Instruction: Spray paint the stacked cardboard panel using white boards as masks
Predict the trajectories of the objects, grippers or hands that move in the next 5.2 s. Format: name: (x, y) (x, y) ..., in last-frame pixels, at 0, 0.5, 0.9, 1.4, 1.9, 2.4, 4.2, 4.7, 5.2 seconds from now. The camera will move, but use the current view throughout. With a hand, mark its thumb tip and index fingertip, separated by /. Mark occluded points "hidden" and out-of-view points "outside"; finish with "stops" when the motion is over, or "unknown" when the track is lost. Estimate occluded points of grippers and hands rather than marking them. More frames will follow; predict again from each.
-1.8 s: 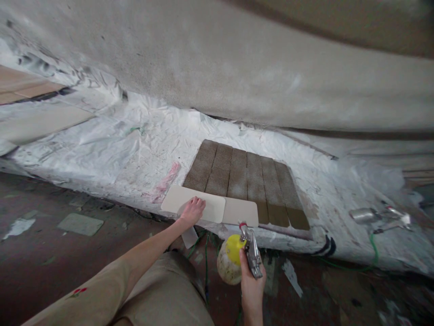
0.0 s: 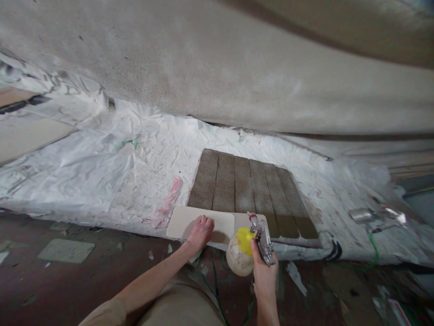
spray gun with yellow-topped cup: (251, 246) (252, 260) (265, 277) (298, 289) (325, 281) (325, 263) hidden (372, 244) (369, 258)
white rounded masking board: (201, 225) (200, 225) (198, 224) (196, 223) (192, 224) (192, 224) hidden (185, 226) (187, 227)
left hand: (209, 232)/(212, 224) (208, 231)/(212, 223) (206, 230)/(211, 222) (203, 228)/(208, 220) (200, 228)/(204, 220) (198, 228)/(202, 219) unknown
right hand: (251, 240)/(253, 238) (252, 256)/(254, 249) (258, 270)/(257, 266) (277, 277)/(273, 269) (299, 270)/(294, 261) (299, 251)/(294, 244) unknown

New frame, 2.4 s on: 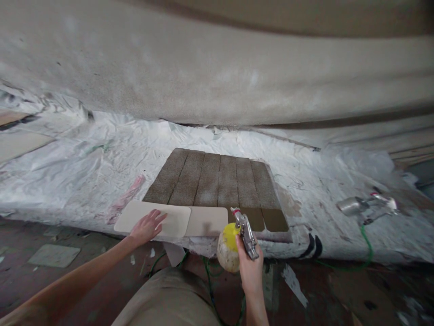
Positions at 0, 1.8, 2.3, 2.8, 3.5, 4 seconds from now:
spray gun with yellow-topped cup: (237, 242) hidden (319, 226) (314, 243) (267, 231) (245, 236)
white rounded masking board: (153, 220) hidden (143, 222) (146, 222) (152, 221) (154, 220)

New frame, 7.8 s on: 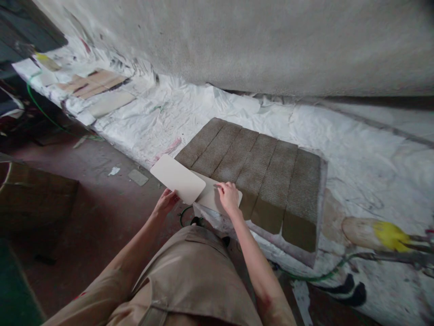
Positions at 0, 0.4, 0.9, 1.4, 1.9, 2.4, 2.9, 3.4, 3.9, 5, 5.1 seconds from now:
left hand: (178, 191)/(174, 188) (179, 192)/(177, 188) (180, 192)/(178, 189) (179, 192)/(178, 188) (176, 195)/(176, 190) (177, 200)/(177, 196) stops
right hand: (219, 188)/(217, 186) (204, 174)/(205, 173) (199, 172)/(203, 173) (199, 174)/(203, 174) (200, 173)/(204, 173) (201, 172)/(201, 174) (200, 173)/(200, 176) (201, 174)/(200, 176) (205, 174)/(203, 175) (224, 188)/(224, 190) (225, 188)/(225, 191)

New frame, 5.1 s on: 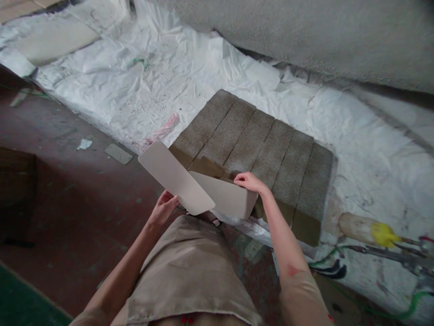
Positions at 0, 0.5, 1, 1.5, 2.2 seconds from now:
white rounded masking board: (176, 177) (176, 186) (175, 188) (171, 185) (158, 182)
white rounded masking board: (226, 196) (226, 223) (226, 224) (222, 218) (213, 220)
small brown cardboard piece: (233, 180) (229, 191) (232, 192) (235, 192) (255, 207)
left hand: (179, 196)/(177, 191) (179, 203)/(178, 199) (178, 205)/(176, 200) (174, 203)/(173, 199) (167, 200)/(163, 195)
right hand: (235, 182)/(234, 185) (236, 181)/(238, 183) (238, 183)/(238, 183) (245, 185)/(244, 179) (271, 211)/(271, 214)

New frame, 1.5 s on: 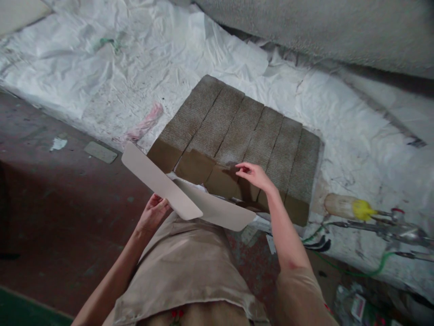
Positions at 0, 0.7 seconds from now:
white rounded masking board: (161, 181) (147, 179)
white rounded masking board: (216, 209) (206, 212)
small brown cardboard piece: (228, 183) (248, 195)
left hand: (167, 200)/(164, 195) (158, 197)/(154, 193)
right hand: (237, 175)/(236, 169) (264, 198)/(263, 201)

